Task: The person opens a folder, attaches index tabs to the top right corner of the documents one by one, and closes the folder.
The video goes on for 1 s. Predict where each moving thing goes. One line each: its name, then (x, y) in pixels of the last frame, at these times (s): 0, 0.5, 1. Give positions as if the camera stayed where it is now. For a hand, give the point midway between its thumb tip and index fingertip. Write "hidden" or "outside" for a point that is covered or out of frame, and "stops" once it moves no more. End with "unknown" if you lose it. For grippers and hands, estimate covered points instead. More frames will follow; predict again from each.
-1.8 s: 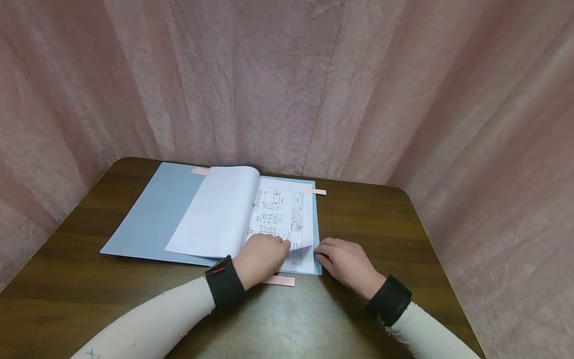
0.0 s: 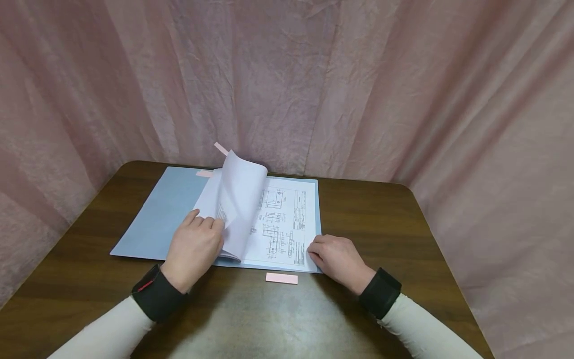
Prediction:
white document page with pink tab: (239, 206) (230, 208) (223, 205)

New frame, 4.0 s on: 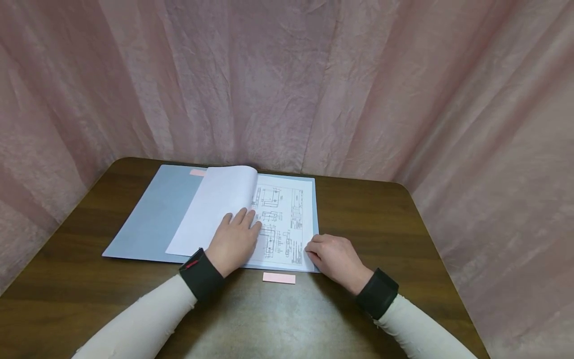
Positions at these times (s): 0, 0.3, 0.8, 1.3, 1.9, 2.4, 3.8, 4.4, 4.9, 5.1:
pad of pink index tabs: (279, 278) (279, 278) (279, 278) (279, 278) (279, 278) (279, 278) (286, 275) (288, 248) (285, 239) (284, 236)
left hand: (254, 232) (261, 236) (271, 259) (273, 279) (273, 279) (275, 276) (279, 275) (280, 251) (276, 242) (276, 240)

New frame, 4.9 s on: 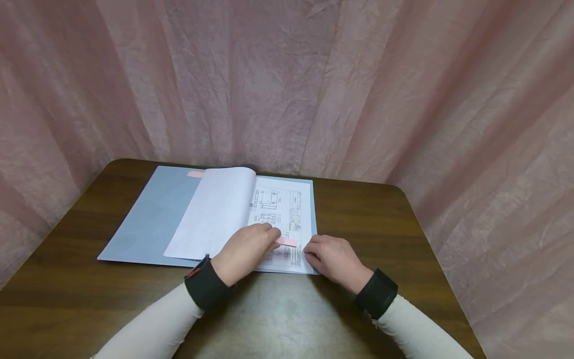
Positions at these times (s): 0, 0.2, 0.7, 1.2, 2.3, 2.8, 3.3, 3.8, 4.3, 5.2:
left hand: (275, 244) (275, 242) (276, 239) (280, 238) (282, 240) (283, 245) (285, 251) (285, 250) (284, 247) (273, 256)
right hand: (303, 255) (302, 252) (295, 240) (291, 239) (290, 237) (289, 239) (292, 239) (294, 237) (299, 235) (305, 236)

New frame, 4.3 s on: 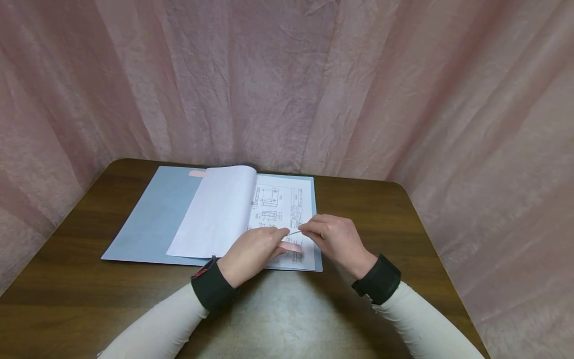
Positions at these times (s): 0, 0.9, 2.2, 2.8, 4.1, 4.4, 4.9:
pad of pink index tabs: (289, 246) (283, 249) (282, 278) stops
single pink index tab: (295, 232) (299, 230) (300, 233) (302, 234) (305, 223) (307, 213) (308, 199)
left hand: (285, 244) (275, 253) (275, 278) (275, 278) (266, 248) stops
right hand: (300, 233) (306, 234) (306, 238) (306, 237) (307, 226) (310, 215) (310, 200)

